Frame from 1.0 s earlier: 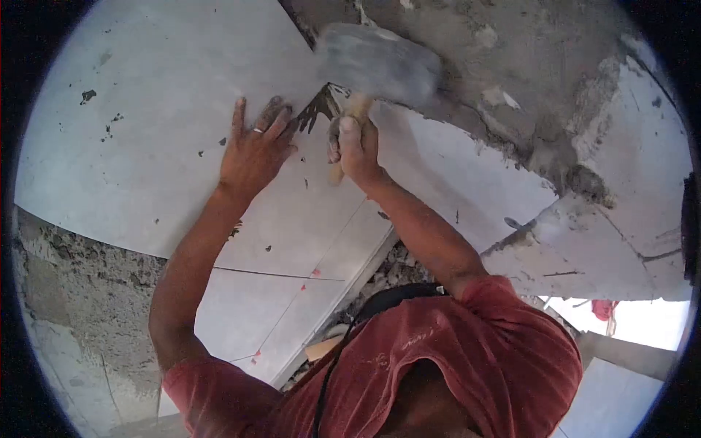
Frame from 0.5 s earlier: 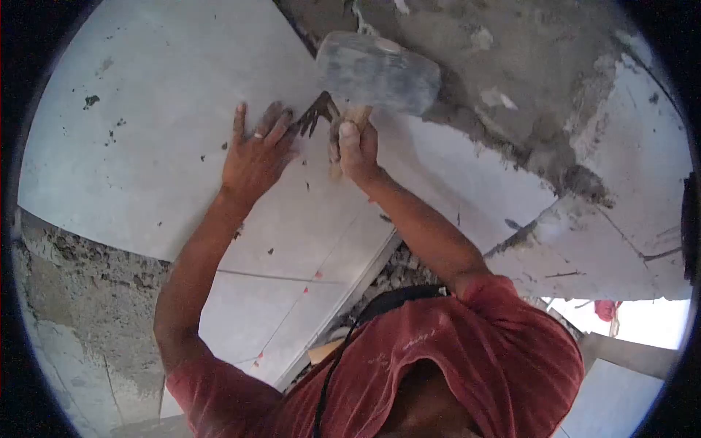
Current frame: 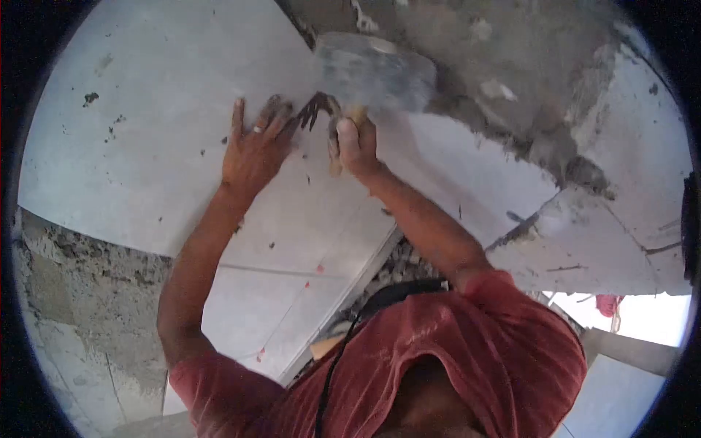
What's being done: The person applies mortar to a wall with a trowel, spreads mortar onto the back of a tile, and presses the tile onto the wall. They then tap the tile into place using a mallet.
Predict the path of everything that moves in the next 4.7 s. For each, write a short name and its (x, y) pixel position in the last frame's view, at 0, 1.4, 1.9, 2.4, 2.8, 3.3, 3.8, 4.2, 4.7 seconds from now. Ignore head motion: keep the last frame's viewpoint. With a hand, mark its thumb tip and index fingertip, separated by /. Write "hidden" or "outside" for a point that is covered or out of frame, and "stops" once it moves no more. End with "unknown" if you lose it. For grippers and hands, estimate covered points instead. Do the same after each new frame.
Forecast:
grey rubber mallet with wooden handle: (370, 79) (342, 57) (310, 61) (421, 88) (403, 153) (326, 132) (326, 106) (342, 98) (348, 104)
left hand: (294, 140)/(295, 113) (295, 145)/(295, 119) (295, 155)/(294, 128) (246, 167)/(245, 138) (168, 278)/(156, 275) (205, 263)/(189, 267) (205, 264)/(193, 273) (203, 270)/(192, 276) (205, 265)/(194, 273)
right hand: (332, 117)/(324, 117) (317, 99)/(315, 86) (316, 109)/(315, 92) (389, 145)/(391, 139) (398, 194)/(402, 198) (330, 172)/(331, 163) (323, 151)/(323, 134) (320, 153)/(323, 150) (348, 139)/(339, 136)

